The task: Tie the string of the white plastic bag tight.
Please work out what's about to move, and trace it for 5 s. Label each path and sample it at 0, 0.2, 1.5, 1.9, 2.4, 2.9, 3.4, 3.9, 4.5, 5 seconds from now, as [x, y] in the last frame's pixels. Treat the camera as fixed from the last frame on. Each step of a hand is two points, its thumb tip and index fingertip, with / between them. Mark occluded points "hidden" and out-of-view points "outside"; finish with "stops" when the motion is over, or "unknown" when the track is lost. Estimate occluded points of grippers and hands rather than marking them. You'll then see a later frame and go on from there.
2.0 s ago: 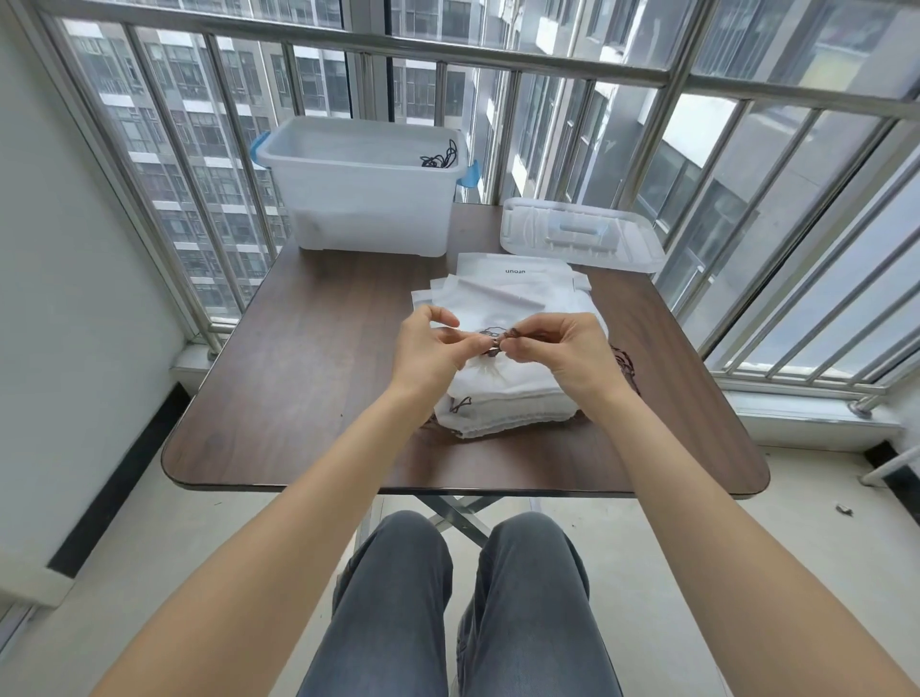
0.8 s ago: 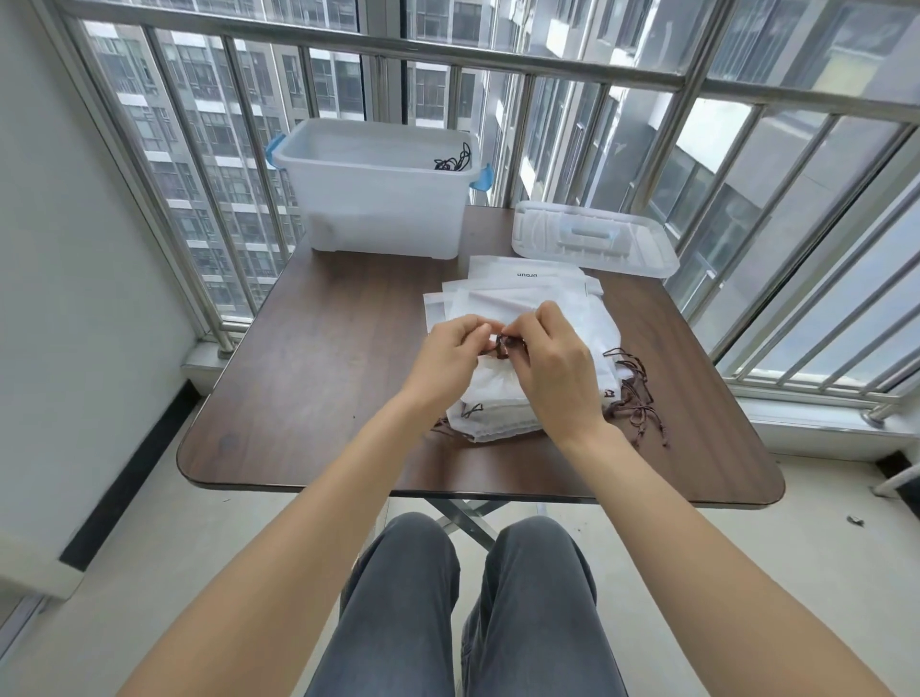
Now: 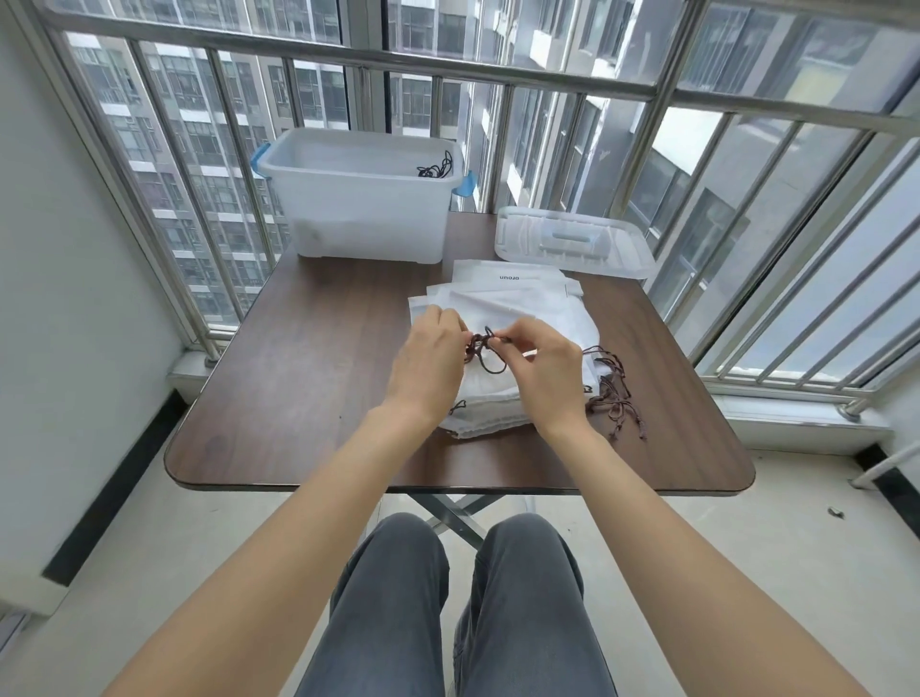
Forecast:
left hand: [462, 326]/[455, 333] [465, 328]/[467, 339] [483, 340]/[485, 348] [484, 335]/[482, 346] [479, 337]/[479, 355] [492, 337]/[493, 346] [491, 331]/[489, 334] [477, 317]/[480, 326] [435, 334]/[448, 345] [448, 325]/[457, 332]
right hand: [492, 340]/[495, 346] [496, 334]/[495, 340] [495, 345]/[489, 339] [491, 346]/[492, 338] [493, 334]/[500, 342] [499, 331]/[506, 340] [496, 330]/[506, 336] [508, 334]/[508, 330] [530, 329]/[531, 336] [535, 325]/[539, 332]

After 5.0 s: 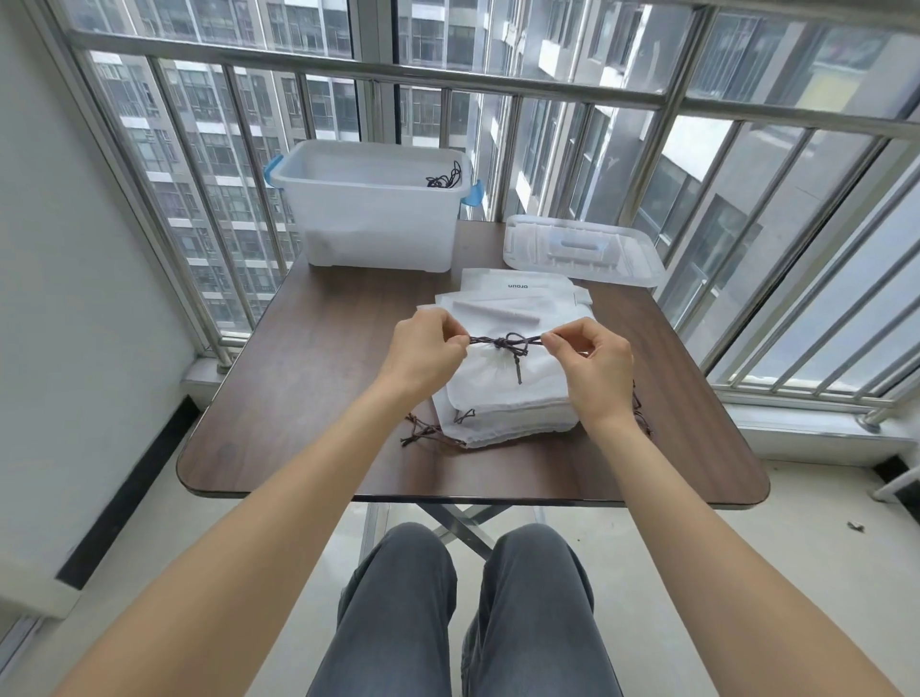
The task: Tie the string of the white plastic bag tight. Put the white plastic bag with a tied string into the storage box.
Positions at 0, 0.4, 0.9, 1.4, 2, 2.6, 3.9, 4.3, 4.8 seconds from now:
white drawstring bag with bear print: [506, 325] [512, 320] [499, 289] [490, 169] [381, 149] [397, 194] hidden hidden hidden
white drawstring bag with bear print: [512, 391] [512, 391] [512, 391] [512, 391] [512, 391] [512, 391] [512, 391] [534, 360] [515, 356]
left hand: [456, 334]/[464, 341] [482, 315]/[485, 322] [441, 229]/[436, 278] [412, 169]/[415, 179] [329, 122]/[322, 137] [360, 173]/[355, 182] [529, 376]/[516, 367] [483, 371]/[484, 368] [448, 360]/[447, 349]
right hand: [543, 334]/[546, 341] [481, 370]/[499, 322] [541, 279]/[551, 264] [541, 140]/[551, 145] [429, 130]/[429, 144] [440, 180]/[434, 189] [534, 358]/[537, 351] [563, 379]/[566, 372] [554, 378]/[562, 376]

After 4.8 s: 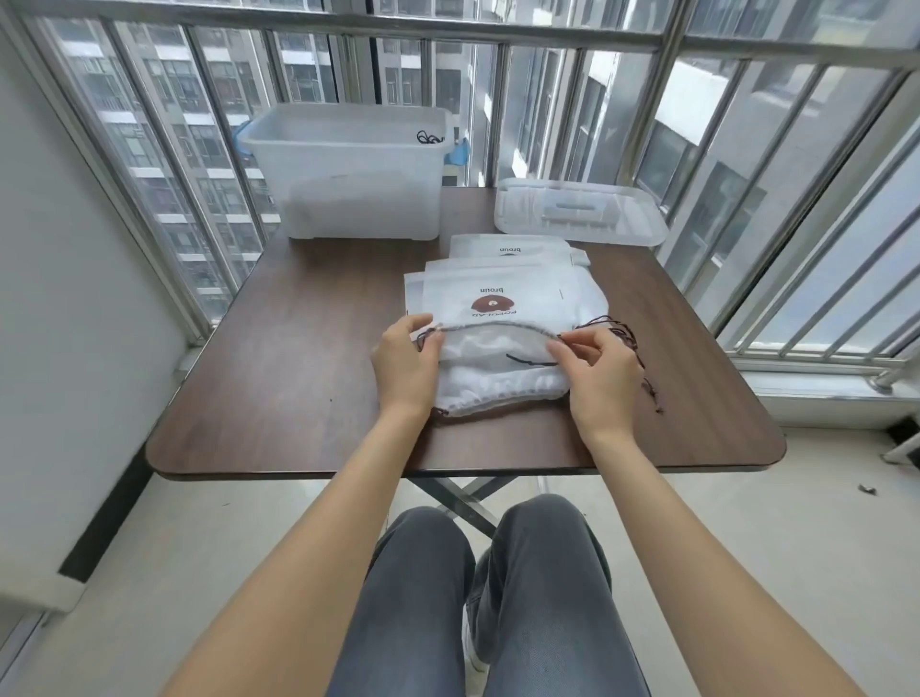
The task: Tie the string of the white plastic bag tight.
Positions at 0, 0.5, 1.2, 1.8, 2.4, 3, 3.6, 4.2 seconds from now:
left hand: [436, 327]/[434, 316] [410, 311]/[412, 316] [460, 313]/[455, 322] [492, 325]/[425, 338] [451, 304]/[404, 335] [432, 288]/[412, 338] [471, 294]/[504, 299] [474, 282]/[491, 275]
right hand: [550, 341]/[559, 339] [570, 316]/[577, 325] [558, 310]/[565, 320] [517, 326]/[566, 342] [536, 322]/[559, 350] [551, 307]/[566, 343] [512, 317]/[493, 331] [508, 325]/[509, 352]

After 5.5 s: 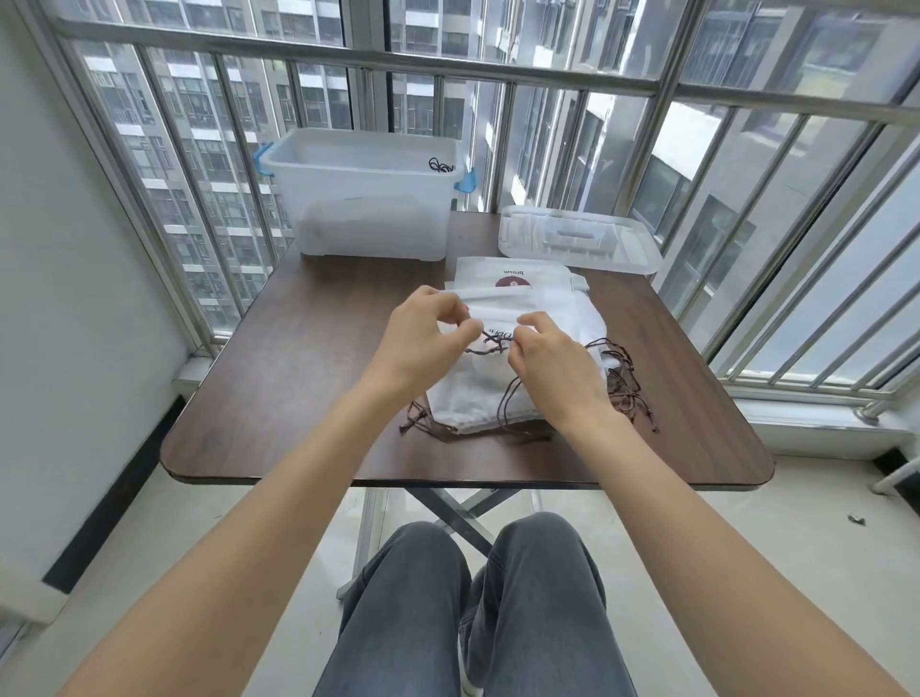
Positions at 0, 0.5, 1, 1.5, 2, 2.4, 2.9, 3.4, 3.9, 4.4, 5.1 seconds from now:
white drawstring bag with bear print: [492, 325] [487, 332] [490, 324] [482, 310] [479, 316] [481, 320] [482, 324] [482, 331] [474, 328] stops
left hand: [478, 323]/[468, 336] [432, 317]/[421, 329] [428, 320]/[414, 337] [474, 335]/[496, 344] [478, 327]/[495, 329] [475, 336]/[498, 313] [480, 355]/[490, 344] [467, 358]/[470, 345] [436, 339]/[460, 331] [456, 347]/[469, 346] [423, 342]/[434, 350]
right hand: [516, 340]/[524, 347] [518, 338]/[529, 346] [532, 332]/[543, 349] [528, 306]/[523, 314] [499, 309]/[491, 322] [487, 338]/[476, 333] [470, 348]/[470, 354] [503, 342]/[490, 345] [479, 351]/[472, 348] [476, 342]/[481, 345] [511, 345]/[516, 349]

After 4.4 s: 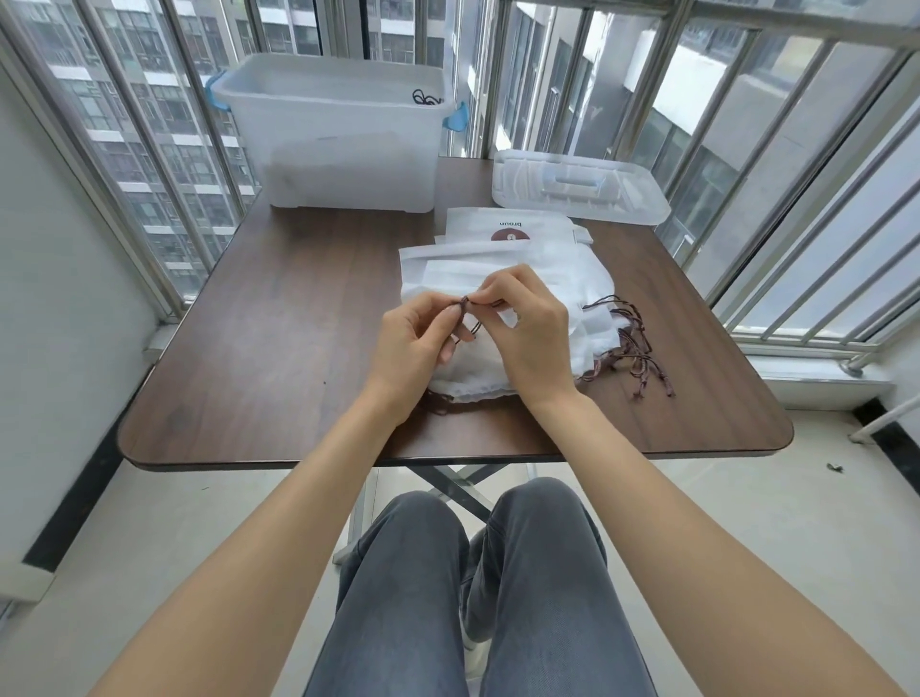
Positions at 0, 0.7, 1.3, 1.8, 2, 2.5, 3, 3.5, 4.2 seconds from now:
left hand: [453, 309]/[468, 308] [416, 304]/[429, 312] [445, 312]/[453, 321] [465, 318]/[447, 298] [465, 316]/[449, 295] [412, 306]/[412, 282] [462, 320]/[467, 308] [455, 318]/[463, 308] [444, 319]/[454, 310]
right hand: [475, 303]/[482, 306] [515, 306]/[521, 309] [473, 326]/[467, 315] [470, 318]/[474, 320] [468, 321]/[474, 323] [477, 328]/[476, 319] [485, 326]/[483, 304] [491, 322]/[497, 305] [499, 319]/[495, 319]

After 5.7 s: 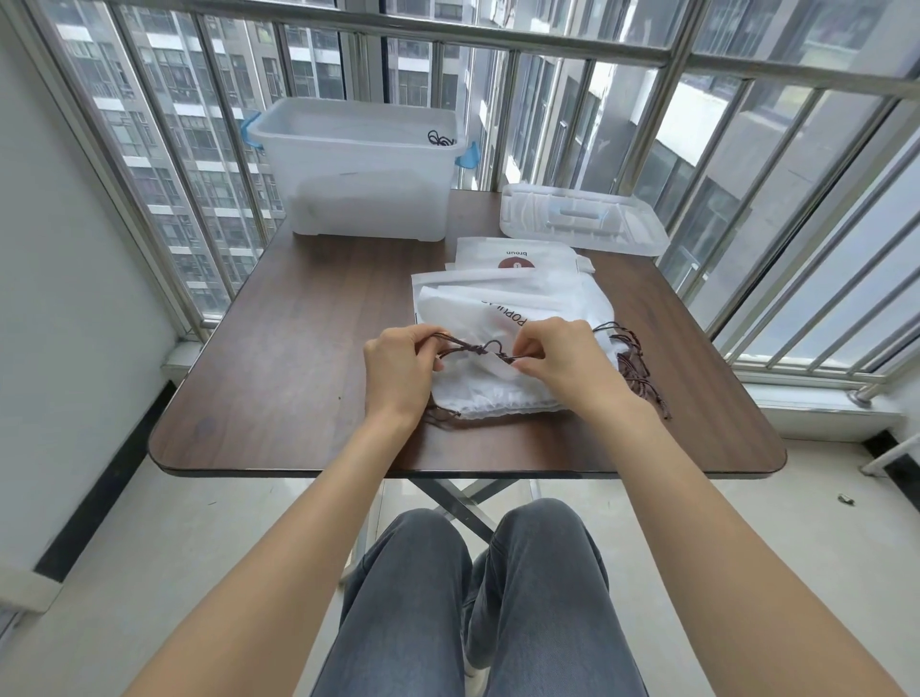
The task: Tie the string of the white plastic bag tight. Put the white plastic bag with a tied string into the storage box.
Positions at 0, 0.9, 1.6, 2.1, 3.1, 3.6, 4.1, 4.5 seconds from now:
white drawstring bag with bear print: [483, 318] [484, 317] [483, 312] [486, 283] [464, 147] [379, 54] [371, 138] [374, 150]
left hand: [438, 332]/[452, 334] [412, 332]/[432, 336] [430, 322]/[443, 328] [432, 306]/[426, 233] [369, 109]/[360, 101] [286, 1]/outside [321, 123]/[318, 142] [348, 119]/[334, 149]
right hand: [520, 360]/[515, 353] [536, 353]/[527, 358] [529, 335]/[520, 334] [515, 304]/[516, 305] [562, 125]/[562, 137] [481, 79]/[466, 68] [440, 128]/[428, 114] [392, 127]/[401, 142]

